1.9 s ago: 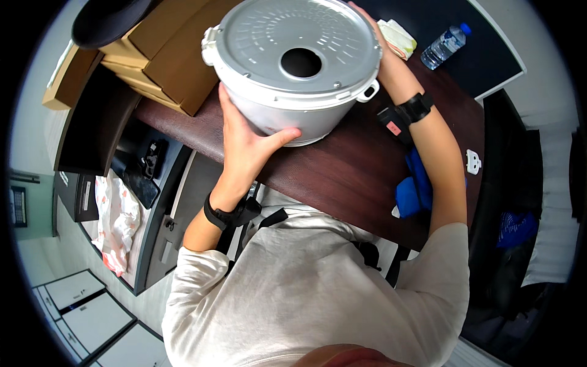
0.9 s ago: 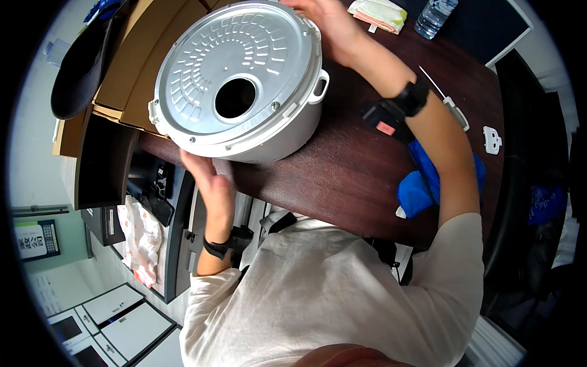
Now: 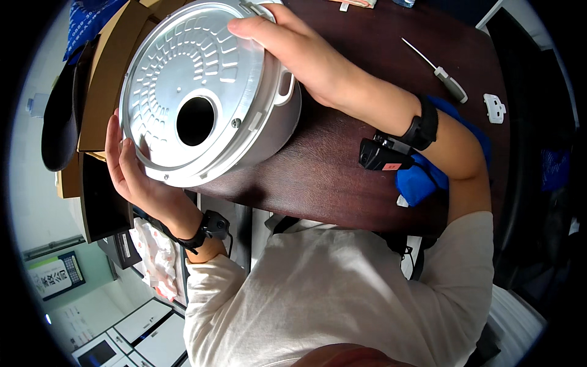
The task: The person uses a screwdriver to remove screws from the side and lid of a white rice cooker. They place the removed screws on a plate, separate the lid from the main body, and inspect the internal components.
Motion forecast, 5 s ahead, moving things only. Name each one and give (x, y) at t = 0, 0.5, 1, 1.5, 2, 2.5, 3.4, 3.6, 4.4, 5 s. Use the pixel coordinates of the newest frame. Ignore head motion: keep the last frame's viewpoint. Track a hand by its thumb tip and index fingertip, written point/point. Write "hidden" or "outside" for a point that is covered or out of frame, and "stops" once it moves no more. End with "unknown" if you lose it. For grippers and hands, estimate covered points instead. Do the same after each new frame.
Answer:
white rice cooker body: (209, 94) (217, 89) (218, 89) (217, 85) (223, 82) (219, 83) (216, 86) (211, 90) (232, 85) (220, 105)
left hand: (123, 143)/(116, 114) (133, 143)/(125, 116) (126, 141)/(119, 115) (126, 137)/(120, 117) (127, 134)/(125, 110) (129, 144)/(131, 115) (141, 125)/(130, 105) (146, 121)/(132, 106) (232, 153)/(160, 120) (178, 125)/(206, 99)
right hand: (228, 28)/(236, 25) (240, 31)/(245, 25) (235, 26)/(238, 24) (239, 25)/(243, 23) (237, 19)/(231, 31) (227, 14)/(227, 23) (235, 8)/(230, 20) (219, 23)/outside (255, 4)/outside (188, 136)/(170, 76)

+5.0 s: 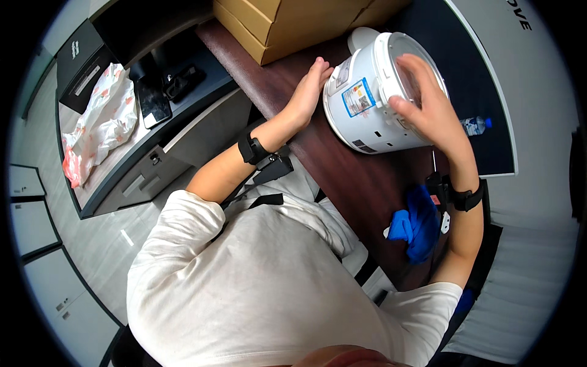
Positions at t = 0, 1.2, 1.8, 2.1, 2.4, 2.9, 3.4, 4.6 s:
white rice cooker body: (381, 94) (375, 101) (376, 102) (390, 99) (403, 107) (422, 117) (426, 114) (408, 119)
left hand: (318, 57)/(328, 64) (315, 85)/(335, 94) (335, 98)/(340, 92) (339, 112)/(340, 96) (356, 153)/(351, 109) (390, 140)/(424, 106) (398, 147)/(423, 117) (354, 155)/(351, 88)
right hand: (393, 96)/(404, 59) (399, 96)/(383, 58) (395, 93)/(395, 48) (404, 133)/(428, 90) (426, 149)/(442, 134) (409, 166)/(443, 146) (405, 166)/(439, 148) (416, 151)/(445, 135)

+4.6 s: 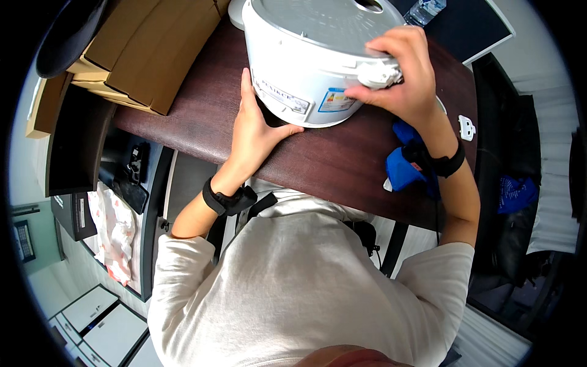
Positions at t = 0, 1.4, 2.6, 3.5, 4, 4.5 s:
white rice cooker body: (319, 55) (371, 10) (389, 25) (386, 25) (387, 25) (386, 40)
left hand: (301, 128)/(245, 69) (344, 26)/outside outside outside outside outside
right hand: (349, 87)/(367, 43) (408, 3)/(421, 3) (440, 20)/(445, 13) (412, 7)/outside (418, 1)/outside outside/(404, 1)

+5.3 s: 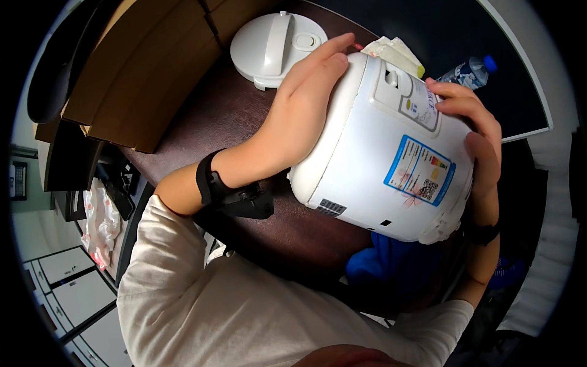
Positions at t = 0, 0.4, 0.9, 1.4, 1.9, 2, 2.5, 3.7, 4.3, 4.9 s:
white rice cooker body: (383, 149) (386, 145) (375, 145) (347, 142) (299, 107) (286, 94) (258, 84) (271, 104) (312, 129) (377, 163)
left hand: (339, 56)/(360, 46) (357, 53)/(374, 50) (357, 59)/(367, 55) (318, 122)/(320, 67) (188, 95)/(214, 61) (182, 92)/(205, 69) (179, 93)/(206, 75) (181, 131)/(193, 114) (227, 185)/(222, 136) (303, 230)/(305, 174)
right hand: (472, 141)/(434, 105) (471, 108)/(441, 85) (467, 193)/(440, 159) (431, 241)/(425, 184) (360, 227)/(401, 168) (377, 188)/(399, 144) (367, 149)/(363, 121) (387, 156)/(355, 132) (423, 147)/(383, 123) (475, 165)/(453, 149)

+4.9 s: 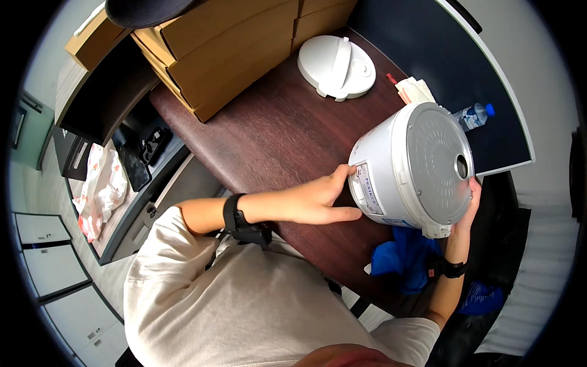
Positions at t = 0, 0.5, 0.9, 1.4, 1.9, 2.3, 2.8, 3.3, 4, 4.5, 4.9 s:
white rice cooker body: (411, 167) (413, 168) (401, 156) (412, 148) (384, 67) (381, 71) stops
round white cooker lid: (337, 67) (337, 68) (327, 57) (273, 47) (261, 112) (344, 172) (368, 175) (362, 177) (370, 181) (376, 189) (383, 194)
gray-handled screwdriver: (443, 204) (443, 204) (443, 204) (443, 204) (443, 204) (443, 204) (440, 198) (461, 213) (450, 216) (447, 231) (452, 240)
left hand: (354, 211)/(355, 169) (356, 79)/(335, 59) (322, 50)/(311, 41) (222, 62)/(237, 58) (207, 149)/(215, 137) (334, 159)/(345, 165) (353, 162)/(353, 164) (369, 147)/(356, 131) (397, 159)/(374, 135) (395, 177)/(389, 148) (399, 184)/(406, 153)
right hand: (473, 179)/(457, 168) (473, 178)/(453, 170) (409, 243)/(423, 230) (391, 198)/(399, 207) (368, 104)/(379, 117) (413, 145)/(420, 142) (423, 203)/(432, 199) (445, 214)/(453, 209) (436, 224)/(443, 218) (431, 240)/(442, 233) (433, 246)/(446, 239)

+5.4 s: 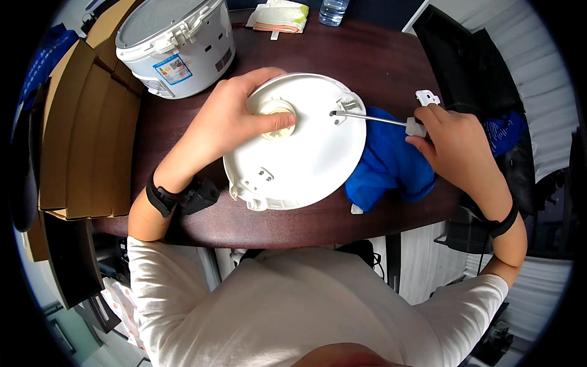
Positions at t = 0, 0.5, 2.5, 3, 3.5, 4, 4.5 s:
gray-handled screwdriver: (411, 126) (409, 125) (398, 118) (392, 112) (395, 154) (390, 149) (399, 121)
right hand: (410, 137)/(420, 120) (410, 136)/(417, 118) (400, 129)/(410, 116) (401, 117)/(408, 102) (391, 158)/(399, 166) (387, 155)/(396, 160) (400, 126)/(410, 114)

